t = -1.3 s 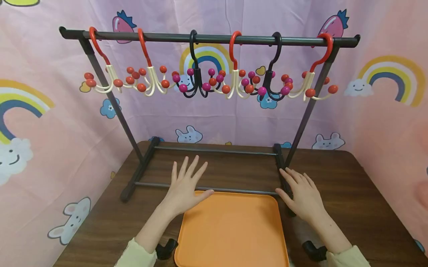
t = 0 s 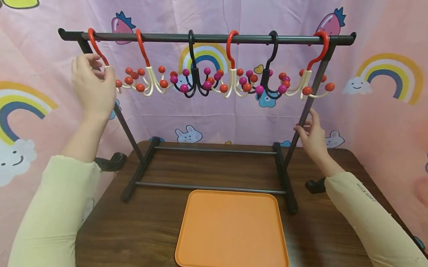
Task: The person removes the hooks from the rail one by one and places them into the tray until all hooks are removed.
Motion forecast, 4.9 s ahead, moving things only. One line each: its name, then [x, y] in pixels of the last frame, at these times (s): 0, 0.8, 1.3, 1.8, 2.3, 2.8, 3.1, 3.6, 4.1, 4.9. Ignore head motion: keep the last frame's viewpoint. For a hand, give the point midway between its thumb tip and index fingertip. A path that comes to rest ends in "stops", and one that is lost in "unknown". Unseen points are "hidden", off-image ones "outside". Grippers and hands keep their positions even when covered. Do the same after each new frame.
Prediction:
red and cream multi-prong hook: [109, 69] [109, 72] [113, 71] [102, 67] [98, 92] [122, 122] [137, 135] [168, 156] [194, 174] [234, 201]
left hand: [98, 60] [95, 44] [96, 38] [81, 30] [77, 58] [106, 97] [123, 112] [158, 140] [188, 161] [229, 194]

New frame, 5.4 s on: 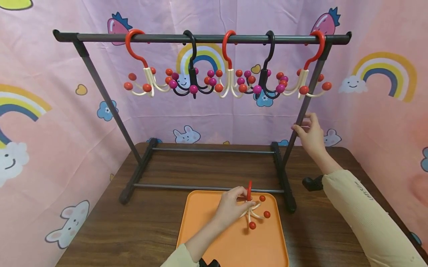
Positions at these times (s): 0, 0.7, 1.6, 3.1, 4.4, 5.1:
red and cream multi-prong hook: [249, 206] [259, 206] stops
red and cream multi-prong hook: [148, 74] [148, 74] [148, 74] [147, 75] [131, 89] [165, 129]
left hand: [246, 202] [256, 204] [190, 155] [126, 51] [112, 66] [151, 111]

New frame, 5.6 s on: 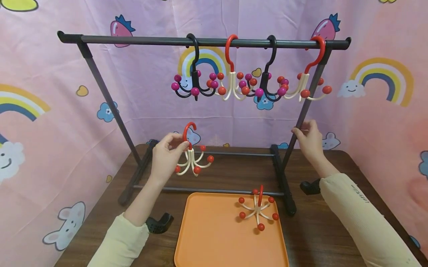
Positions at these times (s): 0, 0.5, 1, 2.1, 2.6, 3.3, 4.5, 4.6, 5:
red and cream multi-prong hook: [191, 155] [213, 177] [223, 191] [231, 205] stops
left hand: [181, 141] [203, 165] [215, 182] [225, 202] [220, 190] [198, 114] [194, 51] [194, 51] [186, 44]

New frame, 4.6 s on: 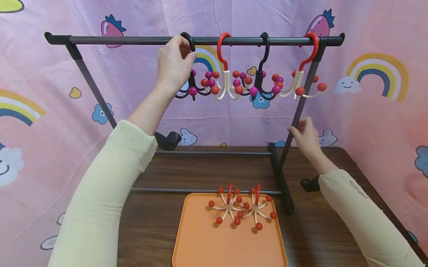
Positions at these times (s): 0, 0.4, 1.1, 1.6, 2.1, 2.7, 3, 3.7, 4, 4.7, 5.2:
black hook with magenta balls: [191, 76] [186, 71] [175, 85] [180, 112] [188, 141] [191, 170] [191, 179] [201, 200] [203, 205] stops
left hand: [186, 50] [178, 43] [160, 59] [169, 94] [177, 126] [181, 159] [182, 169] [192, 192] [194, 201] [190, 185] [192, 141]

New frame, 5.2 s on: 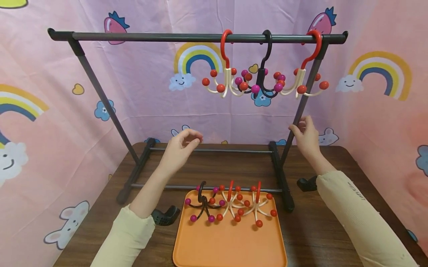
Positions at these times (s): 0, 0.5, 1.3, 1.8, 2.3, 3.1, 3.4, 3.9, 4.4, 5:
red and cream multi-prong hook: [228, 74] [228, 74] [228, 74] [226, 74] [222, 65] [215, 82] [221, 102] [241, 150] [252, 190] [270, 228]
left hand: [194, 137] [199, 95] [217, 52] [222, 49] [217, 37] [207, 57] [214, 81] [235, 136] [247, 180] [270, 220]

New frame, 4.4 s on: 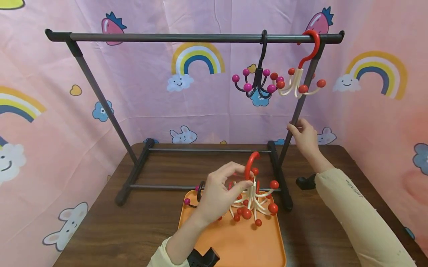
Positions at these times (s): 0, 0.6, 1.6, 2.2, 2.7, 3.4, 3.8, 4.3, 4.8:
red and cream multi-prong hook: [252, 189] [270, 227] [263, 232] stops
black hook with magenta balls: [258, 74] [258, 74] [258, 74] [258, 74] [258, 74] [258, 74] [258, 74] [259, 75] [252, 68]
left hand: [246, 179] [270, 219] [261, 232] [253, 216] [246, 174] [247, 80] [253, 57] [259, 54] [248, 43]

